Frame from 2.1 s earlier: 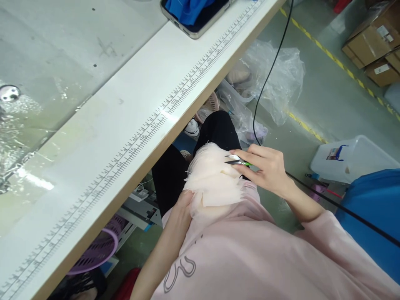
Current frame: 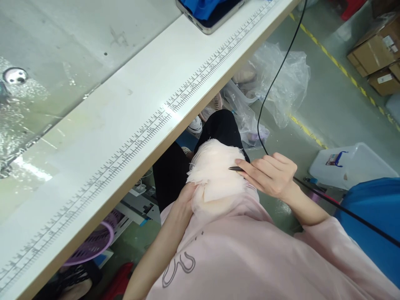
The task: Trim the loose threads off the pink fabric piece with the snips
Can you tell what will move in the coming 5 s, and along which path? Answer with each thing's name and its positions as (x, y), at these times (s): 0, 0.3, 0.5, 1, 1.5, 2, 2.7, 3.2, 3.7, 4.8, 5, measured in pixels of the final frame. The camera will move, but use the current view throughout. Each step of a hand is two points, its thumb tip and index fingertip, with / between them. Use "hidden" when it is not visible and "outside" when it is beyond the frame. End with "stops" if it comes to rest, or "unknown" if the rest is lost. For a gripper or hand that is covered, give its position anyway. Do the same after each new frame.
green-handled thread snips: (239, 169) (239, 169) (238, 169) (243, 171) (244, 175) (245, 175) (245, 174) (247, 175) (245, 175) stops
right hand: (238, 171)/(238, 161) (237, 171)/(237, 160) (238, 170)/(238, 162) (242, 174)/(243, 163) (242, 179)/(239, 166) (245, 180)/(240, 166) (243, 179)/(239, 166) (246, 179)/(243, 168) (244, 178)/(241, 168) stops

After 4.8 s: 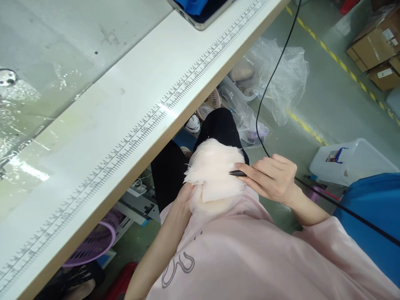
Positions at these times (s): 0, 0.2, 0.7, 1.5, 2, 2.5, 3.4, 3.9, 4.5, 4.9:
left hand: (209, 177)/(210, 168) (208, 176)/(210, 168) (208, 176)/(211, 167) (208, 178)/(213, 166) (210, 177)/(212, 164) (209, 175)/(211, 166) (204, 171)/(207, 162) (204, 169)/(207, 164) stops

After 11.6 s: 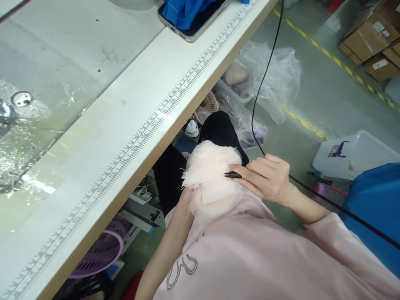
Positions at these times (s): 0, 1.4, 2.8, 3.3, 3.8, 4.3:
green-handled thread snips: (235, 175) (240, 174) (242, 181) (250, 179) (253, 164) (243, 176)
pale pink fabric piece: (212, 176) (211, 176) hidden hidden (209, 177) (203, 176)
left hand: (205, 168)/(211, 163) (200, 168)/(202, 160) unknown
right hand: (235, 179)/(233, 165) (239, 177)/(239, 167) (238, 184)/(234, 173) (237, 186)/(232, 173) (237, 166)/(237, 165) (234, 182)/(236, 175)

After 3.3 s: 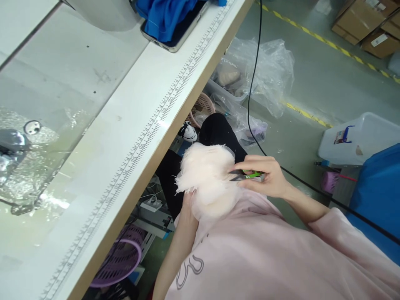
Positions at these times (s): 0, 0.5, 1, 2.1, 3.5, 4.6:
green-handled thread snips: (247, 176) (248, 161) (241, 173) (241, 175) (239, 175) (237, 181)
right hand: (235, 185)/(229, 172) (233, 164)/(232, 163) (233, 180)/(234, 174) (232, 181)/(233, 176) (229, 180)/(230, 178) (229, 185)/(229, 182)

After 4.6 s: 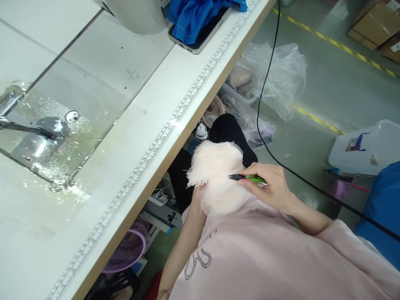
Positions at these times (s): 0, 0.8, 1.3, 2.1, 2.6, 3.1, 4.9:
green-handled thread snips: (249, 178) (255, 174) (252, 179) (256, 174) (253, 165) (266, 152) (256, 157)
pale pink fabric piece: (217, 176) (216, 176) (217, 175) (218, 174) (219, 172) (218, 173) (220, 164)
right hand: (240, 181)/(240, 178) (245, 178)/(246, 174) (242, 182)/(244, 179) (247, 179)/(248, 171) (239, 169)/(240, 165) (252, 154)/(255, 148) (242, 162)/(242, 159)

